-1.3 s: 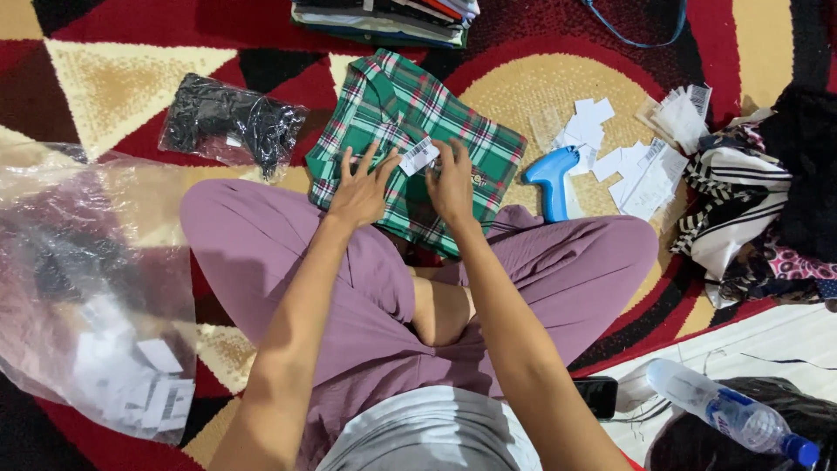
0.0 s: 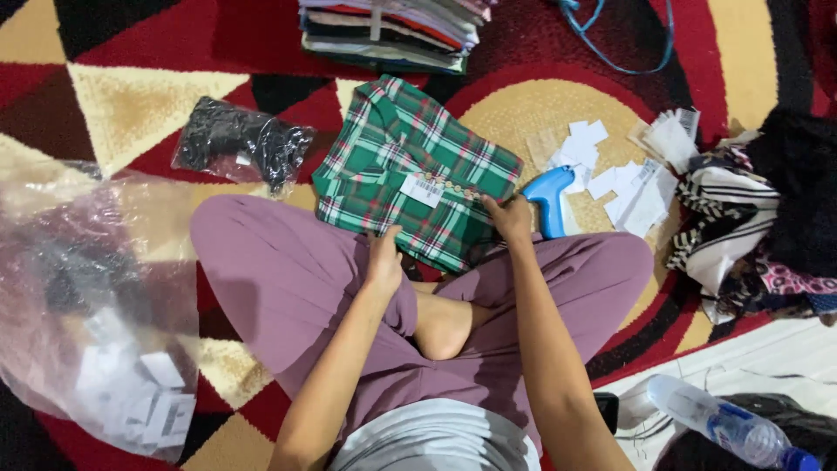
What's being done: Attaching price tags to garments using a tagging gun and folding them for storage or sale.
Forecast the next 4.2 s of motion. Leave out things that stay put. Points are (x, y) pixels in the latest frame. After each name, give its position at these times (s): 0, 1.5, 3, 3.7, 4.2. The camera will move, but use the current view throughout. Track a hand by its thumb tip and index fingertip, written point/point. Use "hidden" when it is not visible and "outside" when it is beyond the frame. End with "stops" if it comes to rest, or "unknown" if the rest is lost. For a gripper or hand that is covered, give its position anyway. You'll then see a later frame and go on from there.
green plaid shirt: (416, 177) (391, 207) outside outside outside
left hand: (402, 225)/(371, 229) (385, 235)/(361, 192) outside outside outside
right hand: (478, 198)/(499, 203) (436, 223)/(442, 218) outside outside outside

